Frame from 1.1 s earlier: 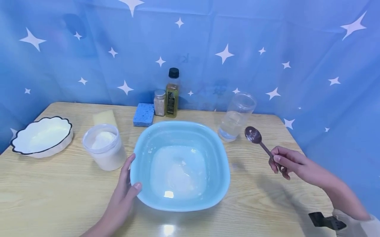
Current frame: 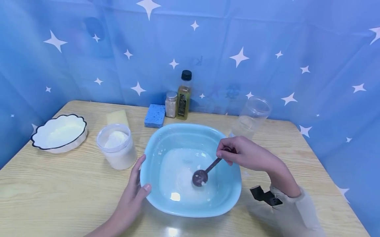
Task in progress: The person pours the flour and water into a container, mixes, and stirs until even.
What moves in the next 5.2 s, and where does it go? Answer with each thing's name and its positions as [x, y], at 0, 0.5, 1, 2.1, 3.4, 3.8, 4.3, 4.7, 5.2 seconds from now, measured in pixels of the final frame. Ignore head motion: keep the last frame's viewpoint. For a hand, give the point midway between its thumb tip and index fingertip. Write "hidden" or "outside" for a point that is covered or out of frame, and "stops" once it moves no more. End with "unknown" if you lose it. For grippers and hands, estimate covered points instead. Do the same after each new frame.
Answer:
dark brown long-handled spoon: [211, 167] [213, 165] [212, 169] [213, 151] [212, 146] [213, 150] [214, 149] [209, 154] [214, 175]
right hand: [224, 157] [223, 154] [219, 156] [222, 140] [224, 138] [224, 140] [224, 140] [221, 145] [222, 161]

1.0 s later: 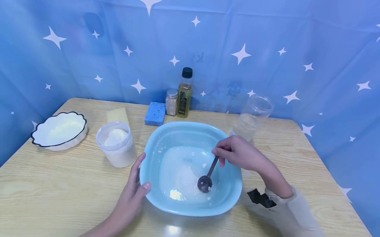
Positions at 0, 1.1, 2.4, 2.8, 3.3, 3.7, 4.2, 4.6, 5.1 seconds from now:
dark brown long-handled spoon: [212, 169] [213, 149] [212, 145] [213, 149] [215, 147] [209, 153] [215, 174] [209, 161] [212, 173]
right hand: [219, 155] [223, 139] [225, 137] [225, 139] [225, 139] [221, 144] [223, 160] [221, 151] [220, 160]

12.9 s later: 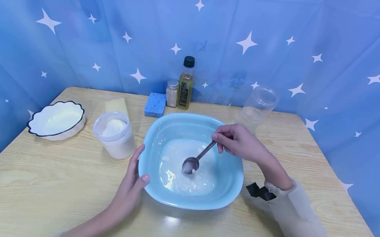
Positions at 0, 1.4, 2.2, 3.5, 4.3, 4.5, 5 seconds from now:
dark brown long-handled spoon: [204, 153] [203, 156] [216, 154] [212, 155] [204, 164] [205, 156] [214, 149]
right hand: [218, 142] [218, 144] [225, 146] [224, 150] [218, 153] [218, 151] [224, 145]

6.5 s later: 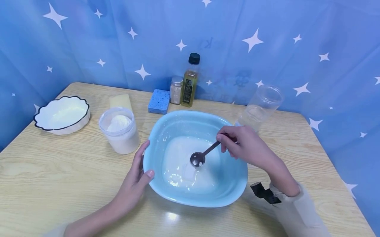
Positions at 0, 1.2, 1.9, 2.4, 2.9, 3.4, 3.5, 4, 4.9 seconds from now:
dark brown long-handled spoon: [210, 149] [214, 156] [205, 163] [217, 148] [217, 152] [210, 164] [211, 167] [215, 153] [221, 160]
right hand: [222, 143] [226, 145] [217, 151] [228, 140] [228, 141] [222, 151] [221, 152] [226, 143] [231, 147]

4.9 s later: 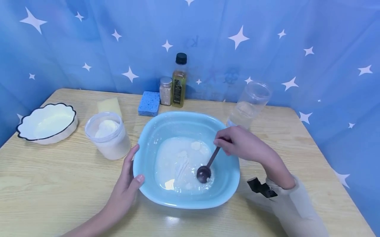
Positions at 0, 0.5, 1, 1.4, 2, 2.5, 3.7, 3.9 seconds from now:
dark brown long-handled spoon: [212, 159] [193, 160] [199, 144] [196, 154] [211, 144] [184, 162] [207, 141] [213, 146]
right hand: [221, 146] [205, 148] [211, 133] [209, 142] [221, 134] [195, 152] [223, 131] [229, 136]

